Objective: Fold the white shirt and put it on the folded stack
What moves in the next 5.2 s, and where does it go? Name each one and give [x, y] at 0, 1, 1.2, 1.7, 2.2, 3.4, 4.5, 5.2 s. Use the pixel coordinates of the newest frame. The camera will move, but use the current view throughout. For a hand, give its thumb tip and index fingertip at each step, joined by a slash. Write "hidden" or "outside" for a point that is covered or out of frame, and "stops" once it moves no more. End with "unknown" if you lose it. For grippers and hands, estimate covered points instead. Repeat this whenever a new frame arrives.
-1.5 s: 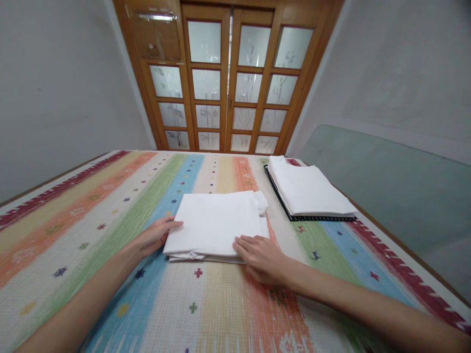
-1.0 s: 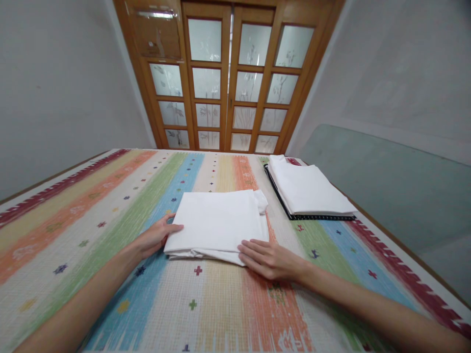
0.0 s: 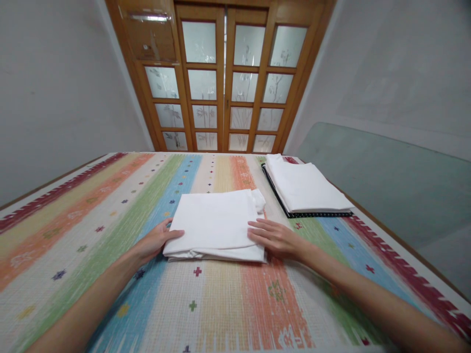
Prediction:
left hand: [187, 232]/[183, 220] [185, 209]/[182, 202] [188, 208]/[186, 202] [190, 209]/[186, 202] [189, 209]/[182, 200] [211, 252]/[207, 250] [235, 233]/[234, 212] [215, 212]/[214, 198]
right hand: [260, 241]/[248, 239] [265, 201]/[269, 198] [257, 195]/[262, 193] [248, 197]/[251, 180] [249, 200]/[254, 182] [251, 239]/[254, 243] unknown

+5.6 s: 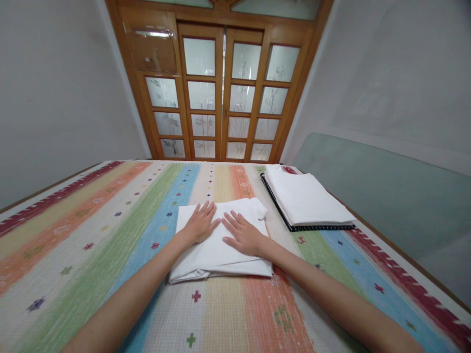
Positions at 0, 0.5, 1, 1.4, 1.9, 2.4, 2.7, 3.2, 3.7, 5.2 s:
left hand: [219, 221]/[217, 208] [214, 217]/[214, 206] [196, 213]/[193, 208] [184, 231]/[176, 234] [198, 248]/[203, 231] [189, 272]/[199, 240] [181, 267]/[196, 240] [184, 271]/[198, 250] [207, 238]/[209, 225] [201, 217]/[197, 218]
right hand: [224, 242]/[221, 221] [228, 286]/[217, 249] [233, 279]/[221, 255] [262, 228]/[251, 220] [224, 258]/[218, 236] [227, 280]/[218, 252] [230, 269]/[216, 260] [231, 272]/[218, 252] [231, 276]/[218, 254] unknown

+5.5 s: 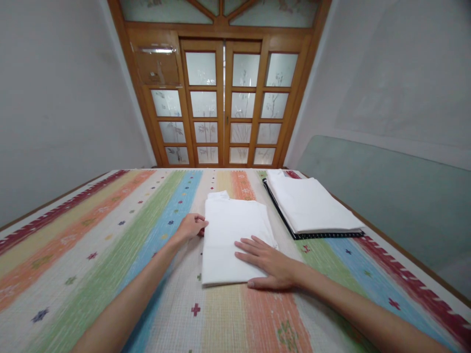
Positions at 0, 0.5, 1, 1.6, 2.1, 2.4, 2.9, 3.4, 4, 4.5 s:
folded white shirt: [236, 238] [246, 231] [248, 231] [245, 243] [243, 244] [243, 244] [256, 227] [306, 192] [309, 196] [308, 201]
left hand: [208, 223]/[207, 223] [230, 224]/[231, 214] [231, 233]/[227, 221] [224, 224]/[223, 222] [223, 234]/[220, 222] [226, 239]/[223, 225] [239, 230]/[232, 206] [286, 195]/[276, 176] [293, 199]/[283, 182] [288, 194]/[285, 189]
right hand: [251, 288]/[234, 254] [248, 245]/[242, 231] [257, 226]/[263, 209] [263, 221]/[263, 219] [265, 226]/[264, 222] [266, 246]/[259, 230] [279, 227]/[272, 210] [319, 190]/[321, 181] [322, 195]/[324, 188] [326, 198]/[327, 191]

